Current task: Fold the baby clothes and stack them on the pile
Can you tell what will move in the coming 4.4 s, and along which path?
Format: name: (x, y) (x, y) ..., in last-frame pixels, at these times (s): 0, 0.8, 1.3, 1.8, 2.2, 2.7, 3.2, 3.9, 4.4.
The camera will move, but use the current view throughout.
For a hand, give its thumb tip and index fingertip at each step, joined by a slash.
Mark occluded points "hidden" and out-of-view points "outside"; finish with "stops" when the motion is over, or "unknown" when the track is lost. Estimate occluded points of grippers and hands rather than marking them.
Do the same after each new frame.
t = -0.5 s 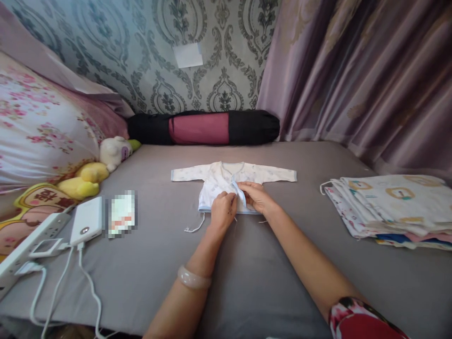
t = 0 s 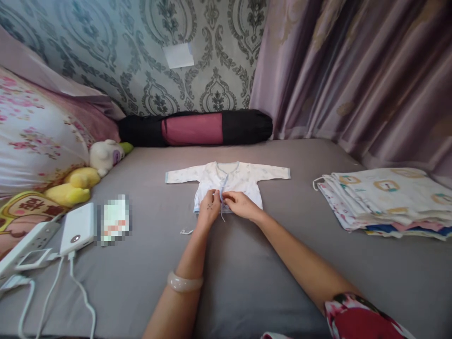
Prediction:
left hand: (218, 193)/(220, 192) (220, 193)/(219, 191) (202, 195)/(205, 191) (199, 196)/(201, 192) (202, 195)/(201, 192) (201, 198)/(199, 192) (221, 193)/(218, 195) (221, 198)/(220, 201) (221, 200)/(220, 202)
right hand: (226, 199)/(218, 198) (235, 175)/(233, 181) (228, 176)/(228, 175) (232, 173)/(230, 169) (221, 168)/(219, 165) (207, 173)/(211, 165) unknown

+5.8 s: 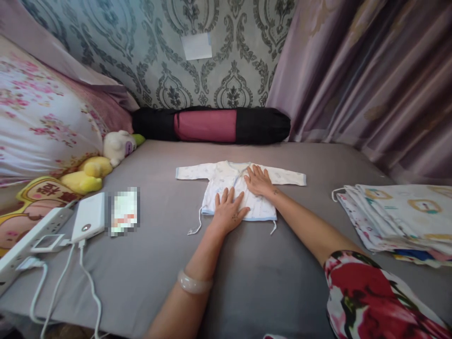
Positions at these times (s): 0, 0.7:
left hand: (248, 208)/(243, 193) (241, 198)/(228, 186)
right hand: (245, 176)/(248, 168) (237, 171)/(237, 164)

